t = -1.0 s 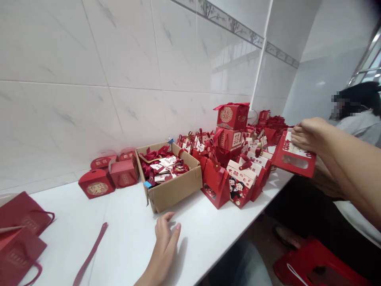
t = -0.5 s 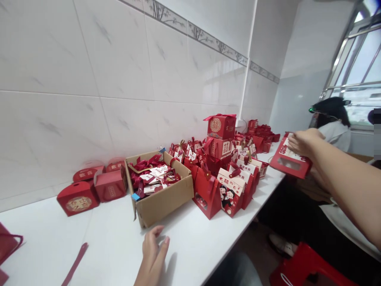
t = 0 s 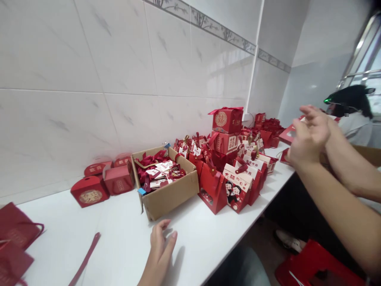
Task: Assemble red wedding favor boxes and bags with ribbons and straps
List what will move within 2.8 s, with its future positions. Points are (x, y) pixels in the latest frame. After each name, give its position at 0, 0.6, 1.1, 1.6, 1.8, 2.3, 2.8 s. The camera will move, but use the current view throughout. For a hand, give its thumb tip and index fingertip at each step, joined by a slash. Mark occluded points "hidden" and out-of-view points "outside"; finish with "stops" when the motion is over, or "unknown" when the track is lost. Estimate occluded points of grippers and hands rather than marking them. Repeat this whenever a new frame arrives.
open cardboard box of ribbons and tags: (164, 181) (165, 181) (164, 178) (167, 174) (169, 173) (170, 171) (166, 170)
left hand: (172, 232)/(170, 226) (160, 211)/(142, 195) (158, 203)/(149, 191) (162, 199)/(156, 188) (165, 197)/(158, 186) (170, 192)/(142, 180) (159, 191)/(147, 178)
right hand: (300, 119)/(304, 106) (203, 219)/(199, 212) (202, 209)/(208, 189) (202, 204)/(209, 184) (206, 201)/(212, 182) (199, 196)/(202, 181) (176, 195)/(187, 176)

